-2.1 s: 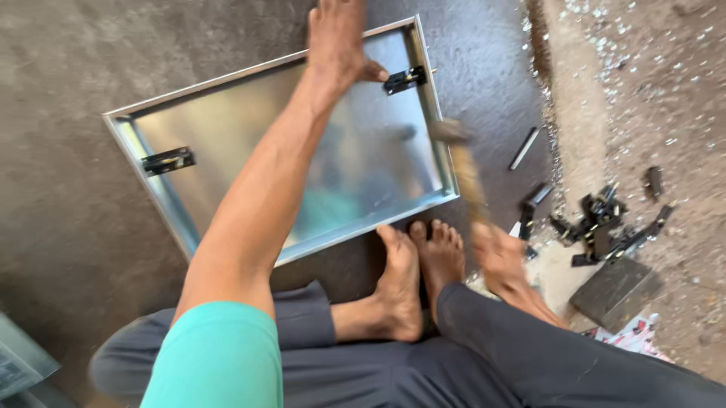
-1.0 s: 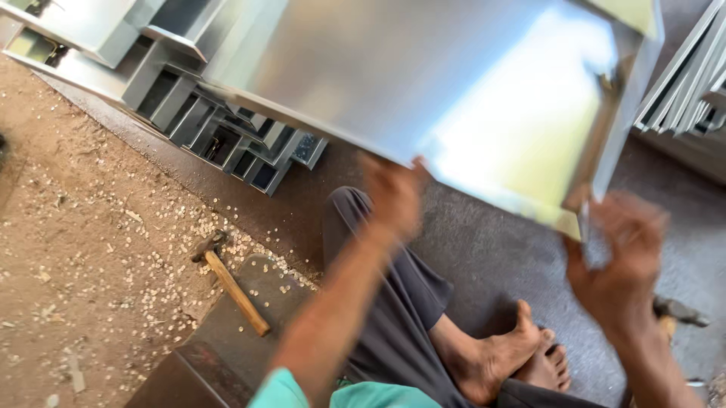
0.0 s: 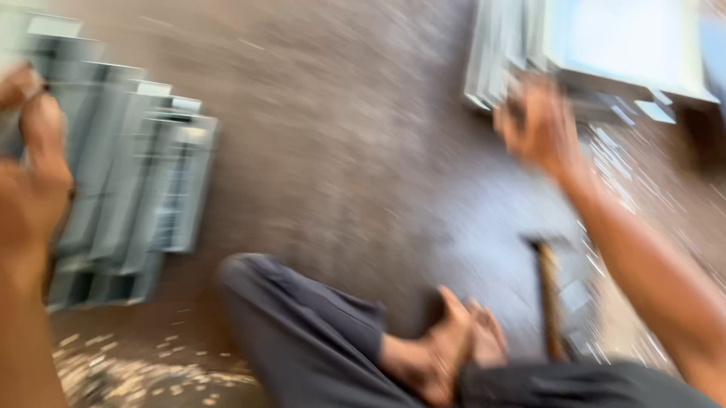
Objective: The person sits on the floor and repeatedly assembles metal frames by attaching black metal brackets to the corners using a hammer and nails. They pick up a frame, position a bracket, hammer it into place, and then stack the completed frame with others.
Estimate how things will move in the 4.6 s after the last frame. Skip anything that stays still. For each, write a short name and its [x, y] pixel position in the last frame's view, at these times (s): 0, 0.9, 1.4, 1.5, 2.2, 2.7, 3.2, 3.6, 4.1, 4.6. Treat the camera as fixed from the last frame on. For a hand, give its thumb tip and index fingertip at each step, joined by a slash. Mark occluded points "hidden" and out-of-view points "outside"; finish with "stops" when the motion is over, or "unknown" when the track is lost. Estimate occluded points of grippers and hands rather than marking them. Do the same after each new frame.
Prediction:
shallow sheet-metal tray with a dark smear: [622, 41] [432, 159] [388, 163] [388, 163] [388, 163] [388, 163] [388, 163] [388, 163] [402, 163] [436, 171]
black metal latch bracket: hidden hidden hidden hidden [541, 233] [469, 215] [495, 214] [504, 217] [509, 216] [506, 209]
right hand: [505, 123]/[519, 105] [541, 236]/[547, 220] [604, 348]/[616, 337] [619, 370]/[637, 358] [598, 285]/[604, 280] [601, 285]/[601, 289] [528, 257]/[531, 254] [506, 224]/[509, 213] [487, 236]/[494, 239] [534, 256]/[557, 251]

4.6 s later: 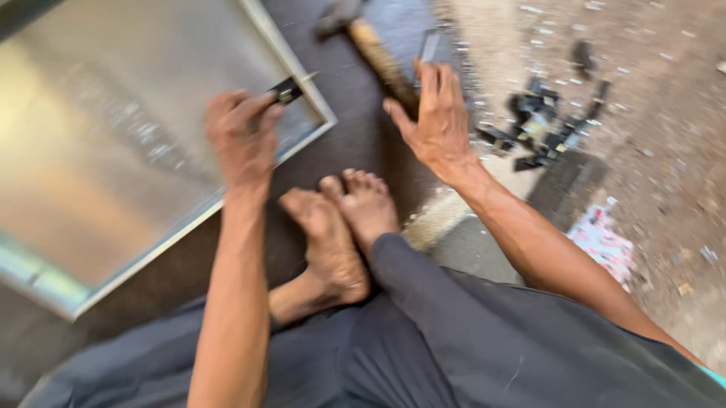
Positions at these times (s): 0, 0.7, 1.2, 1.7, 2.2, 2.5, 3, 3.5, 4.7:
wooden-handled ball-peen hammer: [374, 54] [380, 103] [419, 88] [540, 155] [509, 51] [372, 100] [536, 116] [518, 123] [466, 61]
black metal latch bracket: [286, 92] [318, 84] [315, 79] [320, 90] stops
thin steel punch rod: [429, 45] [429, 45] [429, 45] [461, 57] [313, 70] [312, 73] [396, 107] [473, 137] [473, 137]
short thick steel cylinder punch: [493, 120] [493, 120] [493, 120] [493, 120] [493, 120] [493, 120] [493, 120] hidden [320, 47]
left hand: [281, 108]/[272, 96] [314, 94]/[306, 86] [321, 90]/[311, 73] [464, 45]/[456, 35] [314, 81]/[314, 60] [311, 85]/[315, 66] [410, 107]/[415, 95] [409, 70]/[405, 58] [308, 65]/[313, 35]
right hand: [388, 100]/[411, 75] [408, 153]/[421, 163] [438, 155]/[443, 168] [529, 209]/[518, 226] [498, 153]/[490, 176] [431, 152]/[454, 165] [542, 182]/[538, 203] [525, 183]/[517, 205] [451, 156]/[454, 164]

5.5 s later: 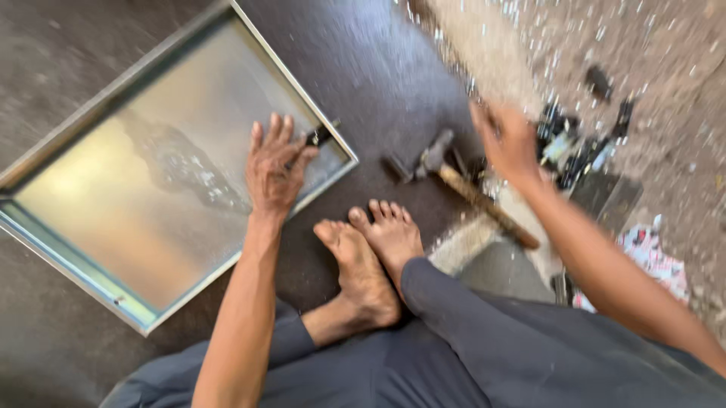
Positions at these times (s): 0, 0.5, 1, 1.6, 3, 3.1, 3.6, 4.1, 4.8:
shallow sheet-metal tray with a dark smear: [176, 170] [176, 170] [162, 178] [183, 177] [175, 178] [171, 176] [163, 172] stops
wooden-handled ball-peen hammer: [471, 190] [471, 190] [471, 190] [452, 184] [359, 163] [364, 156] [361, 149] [423, 111] [490, 120]
black metal latch bracket: [319, 136] [319, 136] [292, 104] [306, 110] [312, 110] stops
left hand: [313, 146]/[301, 131] [309, 146]/[300, 131] [288, 171]/[269, 173] [318, 177]/[302, 173] [319, 176]/[307, 174] [319, 177]/[307, 173] [294, 128]/[284, 128] [302, 109]/[280, 107] [384, 127]/[391, 114]
right hand: [475, 120]/[485, 127] [450, 54]/[448, 60] [335, 159]/[328, 141] [486, 211]/[502, 199] [403, 193]/[420, 208] [409, 194]/[425, 210] [412, 195]/[424, 208] [432, 191]/[428, 195] [481, 196]/[470, 198]

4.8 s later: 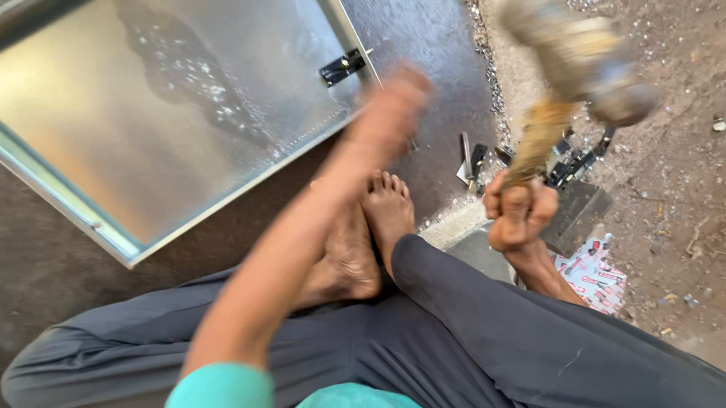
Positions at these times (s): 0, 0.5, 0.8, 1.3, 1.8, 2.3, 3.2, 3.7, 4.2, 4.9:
shallow sheet-metal tray with a dark smear: [170, 91] [170, 91] [170, 91] [170, 91] [170, 91] [170, 91] [170, 91] [203, 23] [164, 139] [164, 139]
wooden-handled ball-peen hammer: [548, 119] [520, 120] [518, 95] [397, 125] [408, 121] [465, 136] [484, 152] stops
thin steel punch rod: [466, 156] [347, 43] [337, 74] [287, 16] [300, 12] [339, 30] [405, 62] stops
left hand: [410, 105]/[421, 93] [353, 84]/[359, 56] [326, 85]/[333, 68] [320, 54]/[284, 31] [331, 59]/[291, 19] [364, 69]/[334, 49] [326, 106]/[291, 81] unknown
right hand: [515, 193]/[493, 193] [518, 191]/[500, 207] [501, 185]/[482, 194] [430, 177]/[433, 199] [441, 174]/[439, 191] [474, 182]/[472, 192] [431, 171]/[430, 153] [353, 161]/[377, 107] [504, 144]/[512, 126] [463, 40]/[465, 32]

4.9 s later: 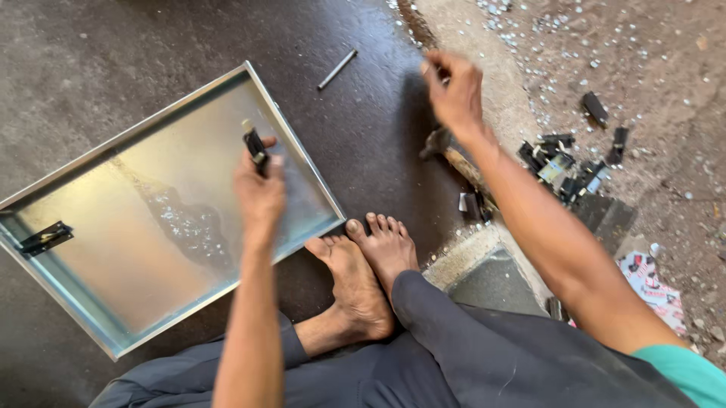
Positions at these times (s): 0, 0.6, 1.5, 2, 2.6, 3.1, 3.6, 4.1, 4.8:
wooden-handled ball-peen hammer: [461, 165] [461, 165] [461, 165] [461, 165] [486, 180] [366, 114] [338, 105] [467, 135] [344, 94]
black metal latch bracket: [255, 148] [241, 109] [245, 85] [254, 85] [260, 103] [254, 105] [251, 110] [257, 104] [257, 104]
thin steel punch rod: [337, 69] [337, 69] [337, 69] [337, 69] [337, 69] [337, 69] [337, 69] [306, 79] [255, 95]
left hand: [287, 160]/[274, 143] [254, 137]/[245, 109] [271, 114]/[256, 98] [277, 107]/[265, 98] [280, 112]/[268, 106] [275, 110]/[267, 113] [273, 115]/[265, 110] [330, 69]/[324, 54] [286, 89]/[287, 76]
right hand: [424, 68]/[426, 61] [397, 49]/[397, 40] [293, 98]/[305, 89] [336, 122]/[343, 104] [484, 198]/[513, 185] [393, 168]/[406, 178] [374, 151]/[391, 167] [478, 191]/[483, 215] [395, 152]/[416, 166]

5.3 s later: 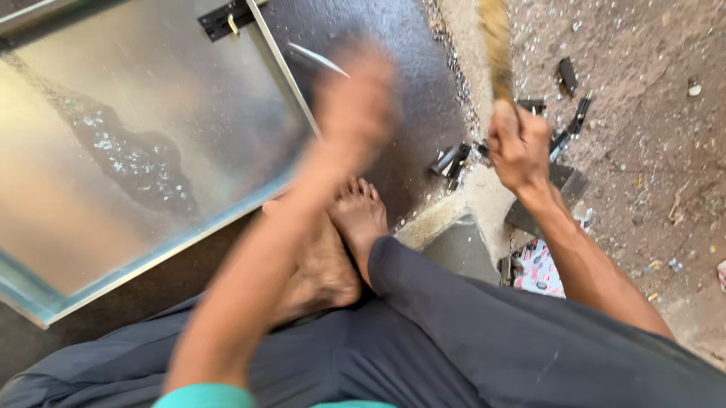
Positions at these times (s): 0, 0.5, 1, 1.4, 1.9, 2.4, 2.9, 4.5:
shallow sheet-metal tray with a dark smear: [113, 136] [113, 136] [113, 136] [113, 136] [113, 136] [113, 136] [126, 150] [152, 122]
wooden-handled ball-peen hammer: [496, 45] [496, 64] [387, 102] [367, 85] [337, 59] [440, 176] [440, 176] [309, 47]
black metal latch bracket: [227, 18] [227, 18] [227, 18] [227, 18] [227, 18] [227, 18] [226, 35] outside
thin steel punch rod: [319, 59] [457, 118] stops
short thick steel cylinder punch: [444, 162] [383, 87] [222, 4] [229, 1] [243, 2] [390, 143] stops
left hand: [355, 70]/[353, 70] [405, 107]/[398, 89] [247, 20]/outside [250, 12]/outside [255, 11]/outside [230, 52]/[224, 40] [231, 234]/[219, 229] unknown
right hand: [499, 105]/[490, 137] [500, 127]/[491, 156] [416, 150]/[417, 167] [401, 87]/[414, 113] [384, 120]/[399, 142] [443, 105]/[442, 95] [430, 61]/[432, 58] [366, 121]/[372, 132]

